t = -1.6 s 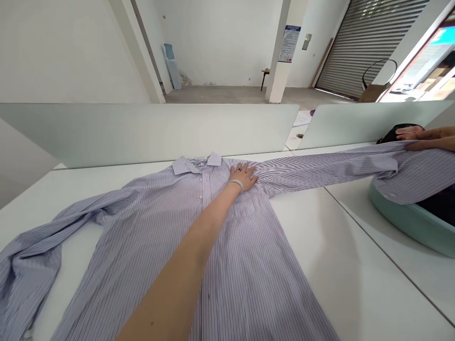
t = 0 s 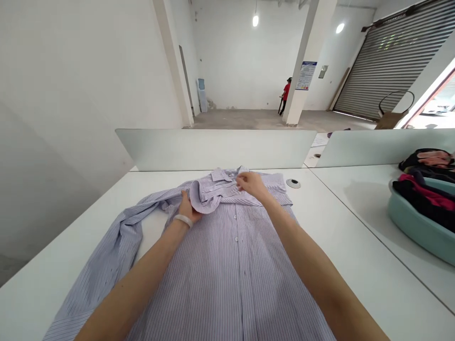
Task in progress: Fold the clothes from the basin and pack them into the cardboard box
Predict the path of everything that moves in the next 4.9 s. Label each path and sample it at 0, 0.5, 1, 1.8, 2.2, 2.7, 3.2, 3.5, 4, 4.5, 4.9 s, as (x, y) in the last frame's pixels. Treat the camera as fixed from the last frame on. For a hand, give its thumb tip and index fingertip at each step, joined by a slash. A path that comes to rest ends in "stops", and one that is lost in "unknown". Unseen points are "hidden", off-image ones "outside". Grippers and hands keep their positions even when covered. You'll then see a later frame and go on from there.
lavender striped long-sleeved shirt: (229, 248) (234, 246) (232, 238) (227, 232) (230, 233) (233, 248) (230, 248) stops
right hand: (239, 179)/(237, 179) (291, 206)/(287, 197) (293, 203)/(289, 203) (291, 206)/(288, 208) (288, 206)/(280, 201) (283, 206)/(279, 206) (232, 192)/(229, 191) (225, 197)/(223, 195) (221, 195)/(219, 194) (225, 194)/(221, 194) (203, 191)/(201, 190)

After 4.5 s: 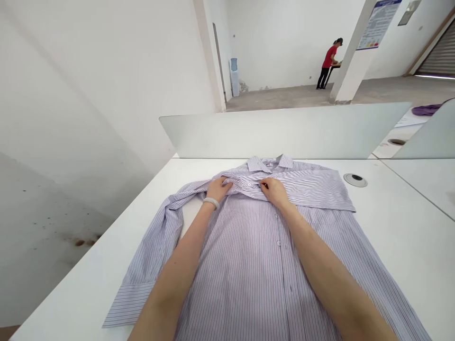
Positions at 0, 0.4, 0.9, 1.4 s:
left hand: (232, 184)/(231, 183) (232, 184)/(230, 179) (229, 182)/(224, 179) (217, 182)/(224, 173)
right hand: (263, 186)/(258, 185) (239, 181)/(237, 179) (240, 180)/(238, 182) (274, 190)/(270, 190)

